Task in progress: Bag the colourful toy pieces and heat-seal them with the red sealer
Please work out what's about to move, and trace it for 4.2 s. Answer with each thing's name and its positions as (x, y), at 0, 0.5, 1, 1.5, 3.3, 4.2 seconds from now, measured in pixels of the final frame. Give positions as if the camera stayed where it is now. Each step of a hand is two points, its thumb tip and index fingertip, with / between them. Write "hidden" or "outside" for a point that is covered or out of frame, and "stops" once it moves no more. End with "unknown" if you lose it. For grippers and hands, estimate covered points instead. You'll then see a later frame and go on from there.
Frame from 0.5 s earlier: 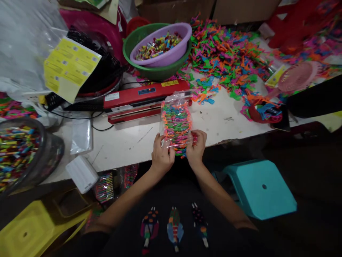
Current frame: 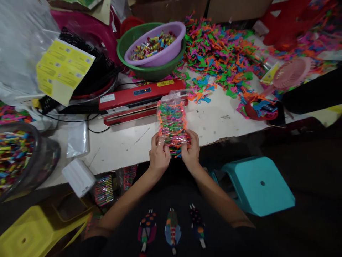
clear bags of colourful toy pieces: (173, 124) (172, 124) (171, 128) (173, 124) (157, 135) (159, 124)
left hand: (164, 144)/(167, 135) (163, 145)/(166, 135) (168, 159)/(163, 141) (172, 152)/(167, 143) (160, 175)/(162, 179) (177, 161)/(179, 161)
right hand: (185, 140)/(185, 131) (184, 137)/(182, 130) (183, 148)/(193, 135) (178, 151)/(187, 140) unknown

